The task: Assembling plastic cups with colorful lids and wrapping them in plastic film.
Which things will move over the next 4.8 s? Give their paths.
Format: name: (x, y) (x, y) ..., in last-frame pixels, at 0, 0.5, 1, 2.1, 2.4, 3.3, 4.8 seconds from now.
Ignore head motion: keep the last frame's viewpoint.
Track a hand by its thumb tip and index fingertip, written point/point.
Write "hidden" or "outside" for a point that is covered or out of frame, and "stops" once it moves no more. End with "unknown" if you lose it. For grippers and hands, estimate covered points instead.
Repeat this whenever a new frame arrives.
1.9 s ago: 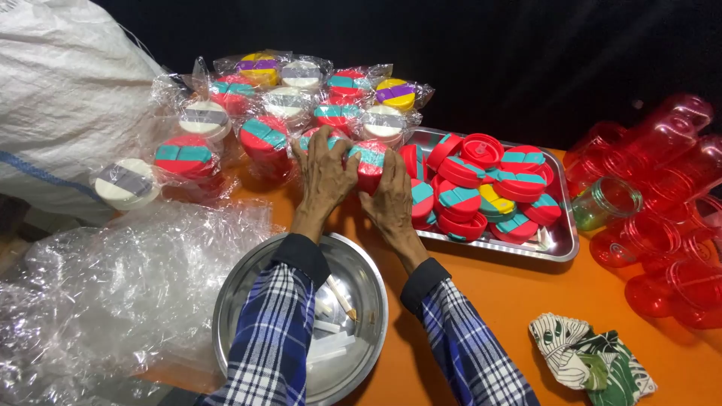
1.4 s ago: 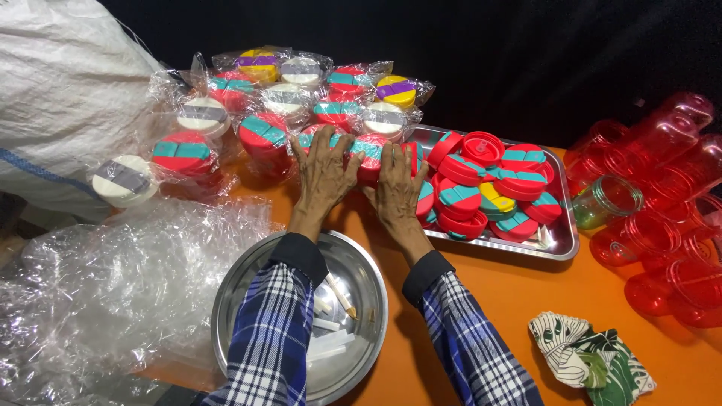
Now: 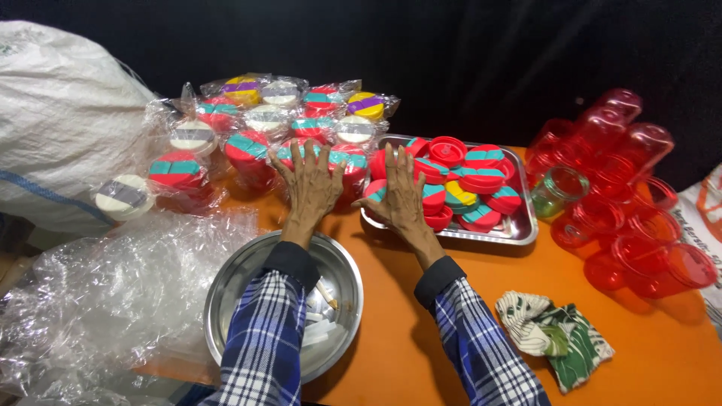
translucent red plastic cup: (619, 263) (619, 263) (619, 263) (609, 265) (601, 273) (474, 265) (451, 263)
green and white leaf-print cloth: (553, 336) (553, 336) (553, 336) (553, 336) (553, 336) (490, 354) (458, 300)
left hand: (341, 164)/(327, 146) (407, 211)/(406, 195) (529, 281)/(535, 257) (621, 281)/(600, 255) (615, 297)/(586, 264) (505, 290)/(472, 250) (447, 244)/(439, 246)
right hand: (353, 206)/(388, 144) (413, 243)/(420, 239) (575, 294)/(581, 304) (615, 286)/(652, 268) (595, 294)/(636, 276) (503, 371)/(511, 324) (472, 282)/(463, 281)

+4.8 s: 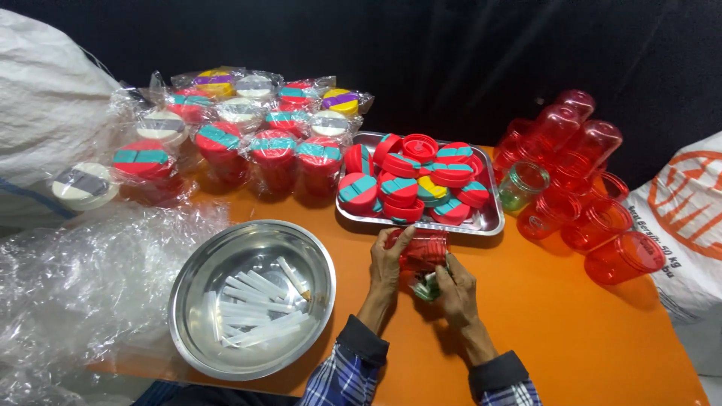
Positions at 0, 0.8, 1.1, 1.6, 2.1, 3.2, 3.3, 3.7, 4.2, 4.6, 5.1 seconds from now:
translucent red plastic cup: (419, 249) (408, 254) (395, 252) (404, 251) (411, 256) (419, 259) (424, 260) (425, 259) (426, 257) (418, 254) (436, 257)
green and white leaf-print cloth: (425, 284) (412, 277) (413, 264) (411, 276) (415, 267) (419, 269) (420, 268) (422, 267) (424, 265) (416, 263) (431, 267)
left hand: (412, 226)/(406, 231) (394, 226)/(394, 228) (380, 224)/(389, 224) (388, 226)/(390, 226) (396, 224)/(402, 229) (399, 230)/(409, 230) (400, 229)/(414, 229) (407, 226)/(416, 236) (413, 227)/(415, 229) (403, 227)/(403, 236) (428, 234)/(432, 233)
right hand: (437, 264)/(429, 264) (411, 281)/(409, 277) (409, 294)/(399, 276) (405, 307)/(396, 281) (386, 295)/(388, 253) (383, 292)/(396, 260) (379, 291)/(408, 257) (383, 295)/(397, 260) (387, 292)/(399, 253) (393, 305)/(388, 269) (398, 280)/(414, 266)

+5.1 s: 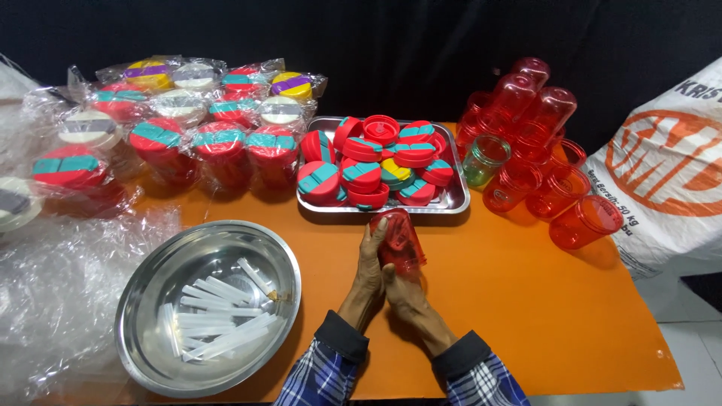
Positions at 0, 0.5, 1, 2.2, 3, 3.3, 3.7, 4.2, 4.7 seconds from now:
translucent red plastic cup: (398, 241) (369, 233) (375, 240) (379, 233) (386, 232) stops
green and white leaf-print cloth: (400, 250) (399, 263) (401, 233) (404, 229) (411, 225) (410, 230) (400, 236) (402, 235) (407, 230)
left hand: (390, 219)/(396, 217) (343, 210)/(365, 209) (368, 215)/(378, 212) (373, 216)/(377, 214) (378, 220)/(381, 219) (381, 231)/(389, 224) (376, 225)/(387, 222) (379, 227)/(384, 222) (390, 224)/(392, 219)
right hand: (368, 267)/(385, 251) (409, 241)/(405, 248) (389, 276)/(380, 243) (394, 254)/(393, 219) (398, 258)/(401, 221) (413, 241)/(399, 208) (394, 271)/(395, 215) (392, 266)/(397, 217) (398, 249)/(406, 210)

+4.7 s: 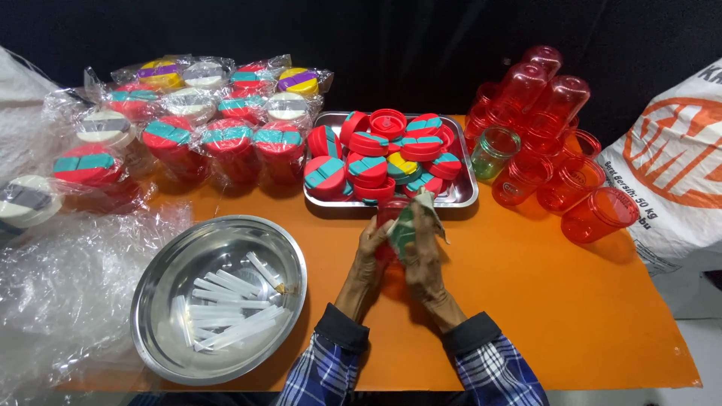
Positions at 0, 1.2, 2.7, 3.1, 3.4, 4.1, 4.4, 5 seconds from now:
translucent red plastic cup: (390, 229) (411, 236) (395, 236) (394, 228) (399, 226) (423, 229) (445, 227) (454, 227)
green and white leaf-print cloth: (413, 224) (437, 223) (428, 278) (486, 276) (504, 270) (521, 269) stops
left hand: (396, 218)/(398, 213) (401, 221)/(405, 220) (381, 212)/(397, 213) (381, 211)/(382, 204) (379, 214)/(387, 210) (399, 228)/(406, 214) (426, 257)/(419, 215) (429, 259)/(431, 222)
right hand: (403, 243)/(412, 204) (438, 220)/(420, 205) (419, 219)/(395, 229) (486, 267)/(499, 262) (503, 251)/(532, 241) (408, 241)/(459, 205) (427, 234)/(479, 206) (432, 233)/(485, 206)

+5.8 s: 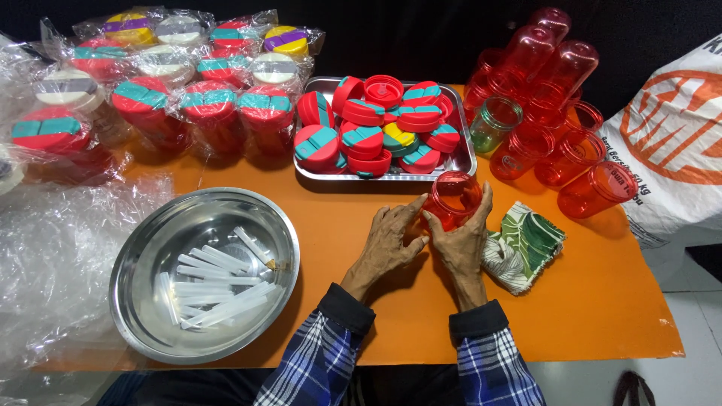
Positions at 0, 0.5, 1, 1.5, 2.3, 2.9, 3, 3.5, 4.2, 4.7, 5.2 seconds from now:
green and white leaf-print cloth: (522, 248) (522, 248) (522, 248) (522, 248) (522, 248) (522, 248) (522, 248) (522, 248) (510, 246) (421, 228) (356, 217)
red lid with teal flaps: (316, 145) (316, 145) (316, 145) (316, 145) (315, 144) (330, 150) (356, 156) (365, 216) (364, 217) (351, 218) (350, 226)
left hand: (426, 239)/(427, 197) (426, 242)/(425, 198) (424, 242)/(423, 200) (361, 212)/(362, 205) (329, 191)/(296, 169) (353, 197)/(304, 167) (363, 203)/(310, 171) (385, 231)/(349, 199) (355, 218)/(356, 199) (322, 201)/(342, 200) (325, 201)/(355, 203)
right hand: (425, 213)/(489, 181) (420, 217)/(489, 184) (418, 219)/(483, 187) (390, 261)/(404, 242) (300, 166)/(317, 121) (314, 158)/(343, 125) (353, 160)/(361, 147) (411, 197)/(361, 209) (485, 277)/(487, 248) (437, 225)/(458, 216) (352, 232)/(357, 217)

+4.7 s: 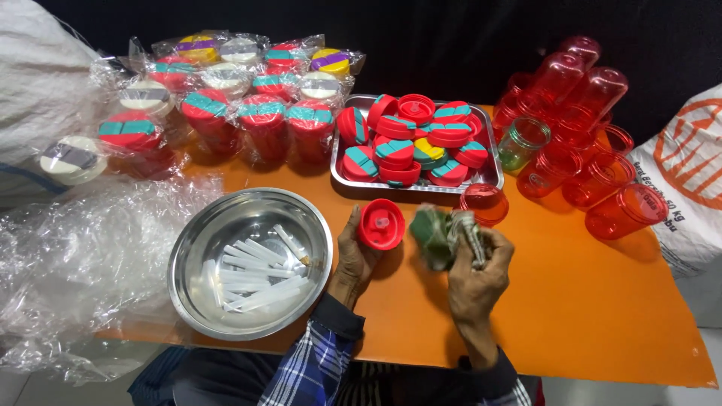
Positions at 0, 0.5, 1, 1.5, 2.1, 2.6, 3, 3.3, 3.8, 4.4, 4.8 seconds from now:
green and white leaf-print cloth: (448, 237) (388, 222) (396, 243) (394, 234) (421, 208) (385, 223) (381, 216) (398, 225) (395, 221) (425, 222) (396, 229)
red lid with teal flaps: (381, 224) (379, 231) (389, 240) (388, 233) (386, 231) (376, 230) (384, 229) (380, 229) (384, 231) (383, 229) (386, 234)
left hand: (355, 207)/(373, 207) (358, 207)/(386, 210) (380, 211)/(402, 221) (376, 209)/(404, 214) (365, 207)/(386, 214) (354, 207)/(382, 208) (363, 203)/(395, 202) (357, 210)/(382, 210) (368, 205)/(395, 211) (356, 209)/(381, 215) (376, 219)/(395, 222)
right hand: (463, 236)/(484, 227) (382, 237)/(388, 223) (406, 231)/(404, 223) (390, 235)/(392, 220) (439, 216)/(436, 217) (405, 237)/(400, 236) (381, 264)/(382, 232) (413, 250)/(405, 218) (410, 247)/(397, 212) (431, 219)/(431, 214) (407, 227)/(403, 222)

